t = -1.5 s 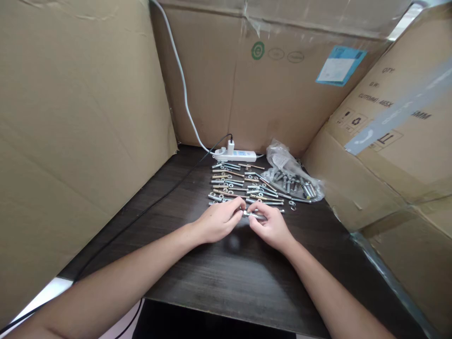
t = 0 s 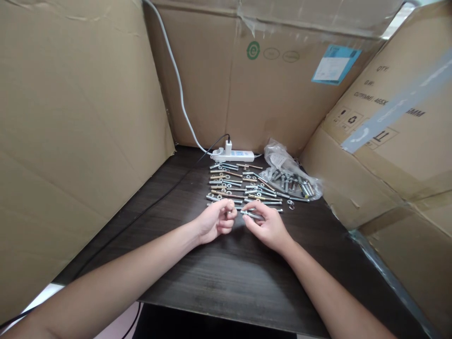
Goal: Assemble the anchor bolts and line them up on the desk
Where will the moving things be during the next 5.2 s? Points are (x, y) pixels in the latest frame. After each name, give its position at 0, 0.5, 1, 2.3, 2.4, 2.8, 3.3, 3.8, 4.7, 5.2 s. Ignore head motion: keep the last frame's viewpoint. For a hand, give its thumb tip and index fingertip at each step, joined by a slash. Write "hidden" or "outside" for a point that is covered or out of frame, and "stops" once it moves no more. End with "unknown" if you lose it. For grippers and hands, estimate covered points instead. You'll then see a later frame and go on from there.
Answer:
silver anchor bolt: (251, 215) (247, 218) (248, 216) (247, 221) (248, 222) (293, 198) (308, 210) (299, 204) stops
left hand: (233, 209)/(228, 211) (239, 210)/(236, 221) (238, 213)/(240, 221) (250, 221)/(253, 226) (249, 220)/(252, 228) (239, 202)/(236, 204) (290, 202)/(288, 201) (288, 202)/(286, 200) (300, 214)/(303, 211) (254, 226)/(258, 233)
right hand: (244, 218)/(243, 215) (240, 221)/(232, 214) (242, 218)/(239, 216) (243, 228)/(241, 222) (243, 227)/(242, 221) (293, 203)/(290, 205) (310, 214)/(301, 211) (306, 208)/(298, 203) (316, 196)/(308, 195) (318, 196)/(312, 194)

